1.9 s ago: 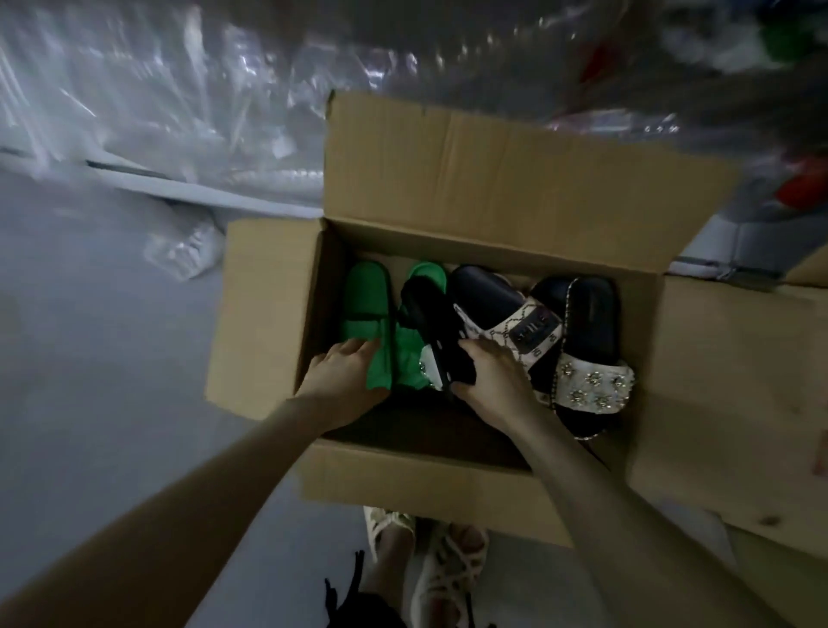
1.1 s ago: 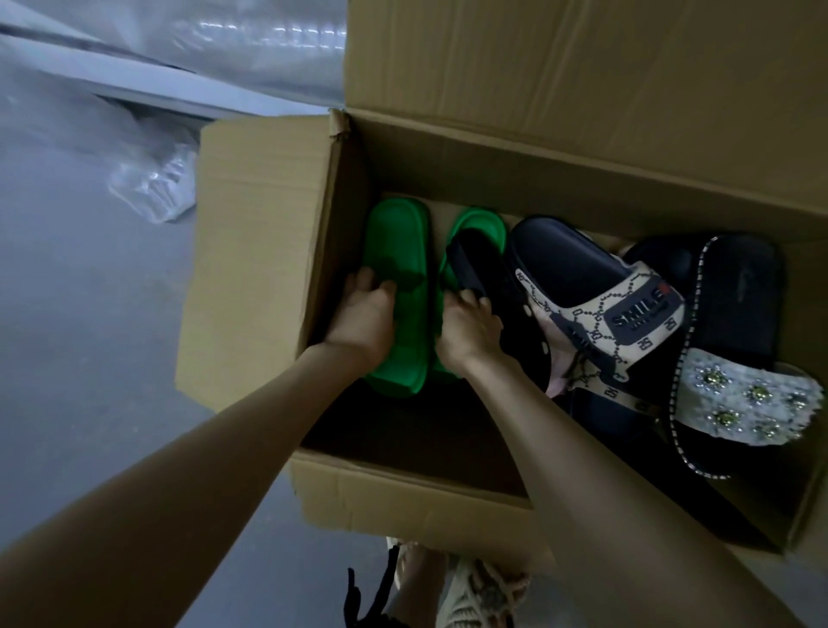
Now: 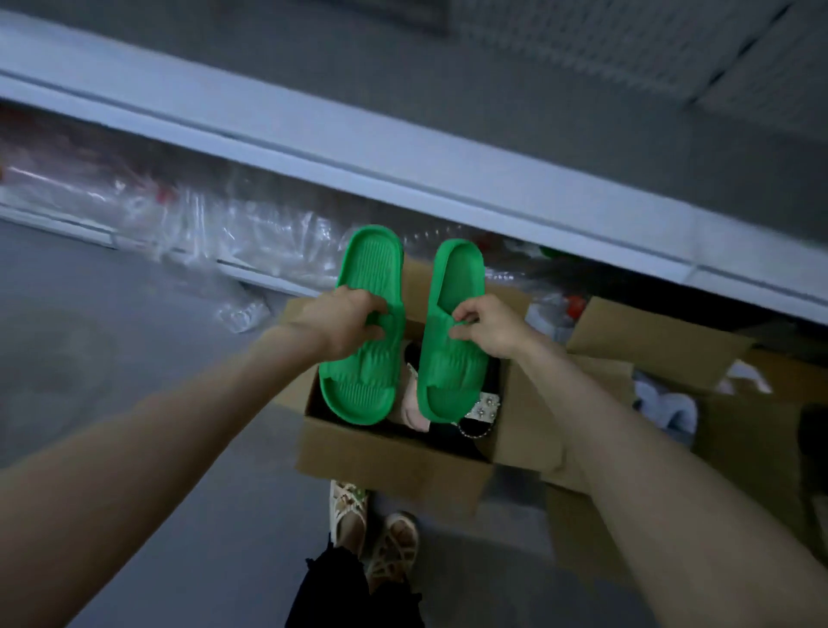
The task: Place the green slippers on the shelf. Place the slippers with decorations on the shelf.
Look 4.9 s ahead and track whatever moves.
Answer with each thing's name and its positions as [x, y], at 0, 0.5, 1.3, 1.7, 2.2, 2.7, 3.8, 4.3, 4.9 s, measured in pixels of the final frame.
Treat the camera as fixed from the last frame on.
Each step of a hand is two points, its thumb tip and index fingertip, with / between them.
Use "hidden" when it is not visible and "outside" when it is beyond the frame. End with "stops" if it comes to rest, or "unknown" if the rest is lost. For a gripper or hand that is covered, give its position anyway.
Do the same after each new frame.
green slipper: [453, 331] outside hidden hidden hidden hidden hidden hidden hidden

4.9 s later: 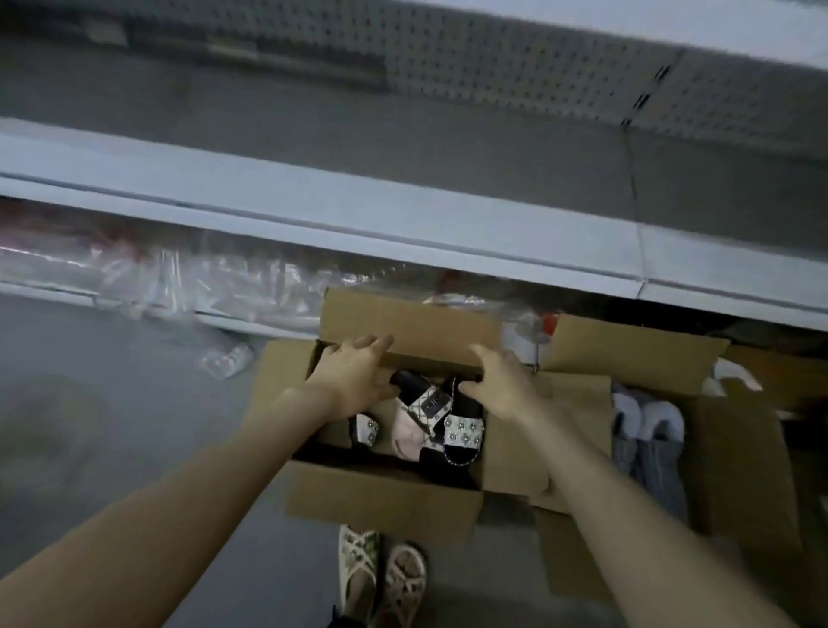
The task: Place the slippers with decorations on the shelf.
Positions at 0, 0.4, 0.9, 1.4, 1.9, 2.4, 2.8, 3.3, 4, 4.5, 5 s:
black slipper with jeweled white strap: [362, 427] [362, 427] [362, 427] [362, 427] [362, 427] [362, 427] [362, 427] [344, 410] [375, 405] hidden hidden
black slipper with jeweled white strap: [463, 425] [463, 425] [461, 416] [450, 416] [449, 422] [447, 418] [443, 418] [436, 418] [477, 403] outside hidden
black and beige patterned slipper: [424, 404] [424, 404] [423, 398] [401, 400] [379, 411] [381, 411] [378, 414] [378, 414] [378, 414] [378, 414] hidden
left hand: [400, 382]/[393, 327] [403, 421]/[398, 395] [428, 413]/[425, 394] [405, 406]/[406, 394] [384, 414]/[386, 408] [377, 420]/[362, 406] [376, 418]/[358, 402] [370, 427]/[353, 418] [406, 409]/[382, 400] unknown
right hand: [458, 382]/[465, 340] [449, 432]/[451, 415] [438, 429]/[447, 415] [434, 432]/[440, 428] [433, 435]/[439, 431] [422, 429]/[427, 419] [418, 431]/[423, 421] [411, 434]/[416, 427] [462, 413]/[467, 404] unknown

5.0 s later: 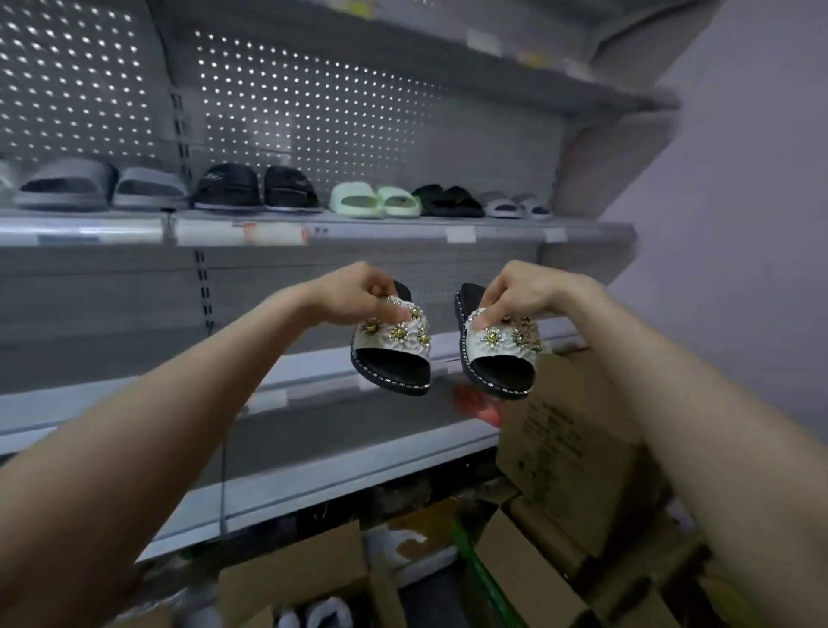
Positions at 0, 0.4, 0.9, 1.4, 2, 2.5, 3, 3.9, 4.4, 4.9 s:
black slipper with jeweled white strap: [392, 339] [512, 253] [559, 200] [578, 182] [569, 199] [565, 202] [568, 201] [582, 186] [582, 186] hidden
black slipper with jeweled white strap: [497, 339] [583, 258] [599, 208] [604, 187] [589, 203] [584, 208] [588, 207] [575, 200] [561, 191] hidden
left hand: [410, 314]/[393, 312] [525, 233]/[502, 235] [568, 181]/[550, 185] [583, 172]/[571, 171] [572, 190]/[560, 189] [567, 195]/[554, 195] [566, 191]/[552, 194] [449, 167]/[436, 138] [336, 223]/[313, 184] [206, 346]/[175, 303]
right hand: [468, 325]/[476, 319] [563, 245]/[561, 240] [582, 197]/[581, 193] [591, 178]/[589, 175] [575, 197]/[577, 191] [571, 203]/[573, 198] [573, 200]/[568, 195] [467, 169]/[461, 155] [363, 222]/[356, 203] [247, 326]/[236, 305]

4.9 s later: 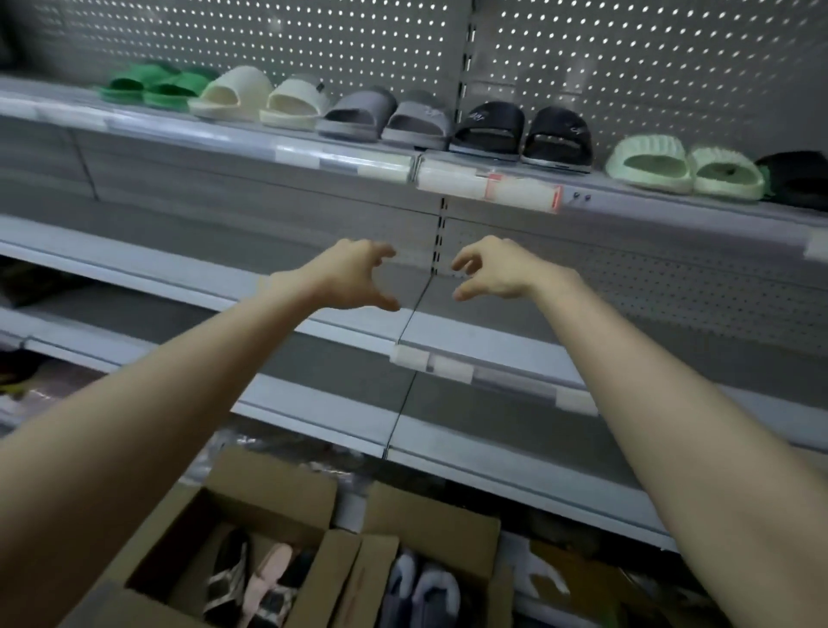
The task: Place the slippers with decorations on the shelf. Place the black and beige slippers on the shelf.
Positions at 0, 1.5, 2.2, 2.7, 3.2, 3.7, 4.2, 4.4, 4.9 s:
black and beige patterned slipper: [226, 578] [230, 580] [215, 562] [142, 455] outside outside outside outside [1, 46]
black and beige patterned slipper: [282, 596] [291, 590] [267, 571] [193, 464] outside outside outside outside [43, 47]
left hand: [402, 305]/[393, 247] [223, 584]/[225, 557] [211, 545]/[211, 544] [136, 440]/[124, 436] outside outside outside outside [41, 27]/[57, 22]
right hand: [451, 295]/[451, 266] [259, 580]/[277, 563] [256, 551]/[264, 543] [174, 451]/[188, 438] [23, 272]/[41, 258] outside outside [33, 7]/outside [65, 29]/[72, 21]

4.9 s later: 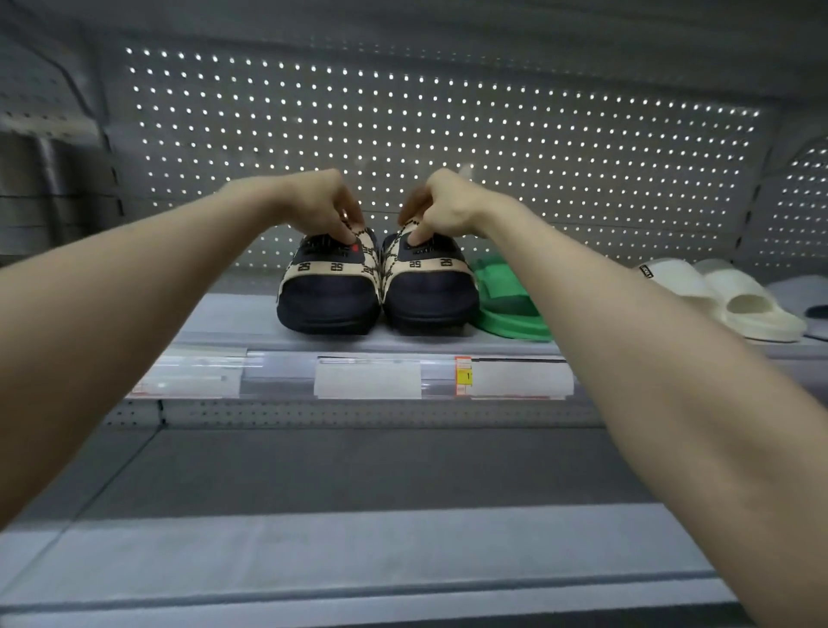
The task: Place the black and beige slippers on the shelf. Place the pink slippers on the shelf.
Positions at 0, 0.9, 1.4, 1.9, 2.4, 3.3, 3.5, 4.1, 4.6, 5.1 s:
left hand: [353, 238]/[361, 224] [361, 244]/[361, 226] [556, 278]/[533, 190] outside/[708, 487] outside outside outside outside outside outside/[544, 593]
right hand: [409, 238]/[399, 223] [414, 245]/[412, 226] [600, 270]/[585, 211] outside/[781, 478] outside outside outside outside outside [646, 534]/[599, 498]

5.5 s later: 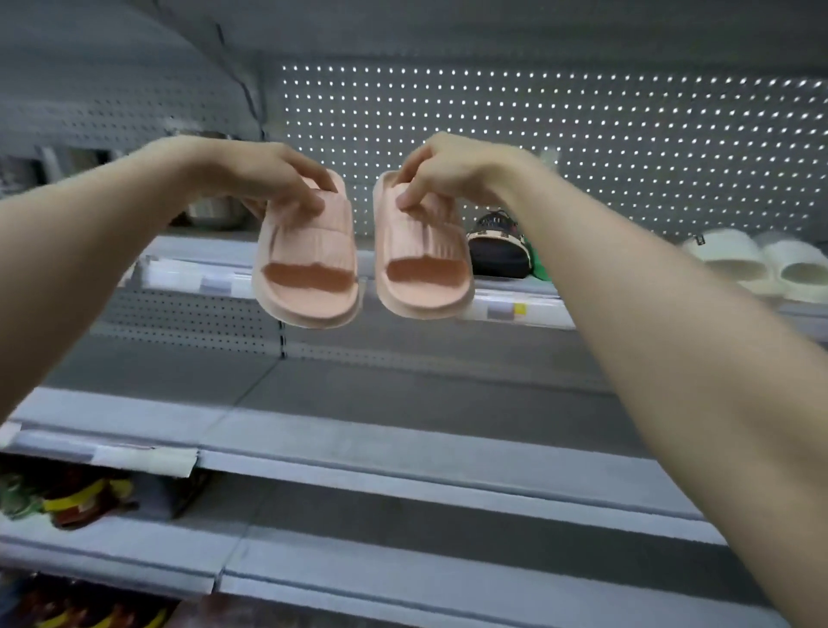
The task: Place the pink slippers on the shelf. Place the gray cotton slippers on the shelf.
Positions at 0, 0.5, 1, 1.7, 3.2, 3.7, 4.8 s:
pink slipper: [308, 253] [251, 217] [270, 220] [274, 230] hidden hidden hidden
pink slipper: [422, 246] [328, 215] [338, 227] [337, 234] hidden hidden hidden
left hand: [322, 201]/[344, 197] [274, 183]/[292, 188] [295, 188]/[310, 190] [355, 176]/[361, 156] outside outside outside
right hand: [401, 200]/[390, 191] [316, 183]/[323, 175] [330, 199]/[341, 194] [398, 184]/[408, 160] outside outside outside

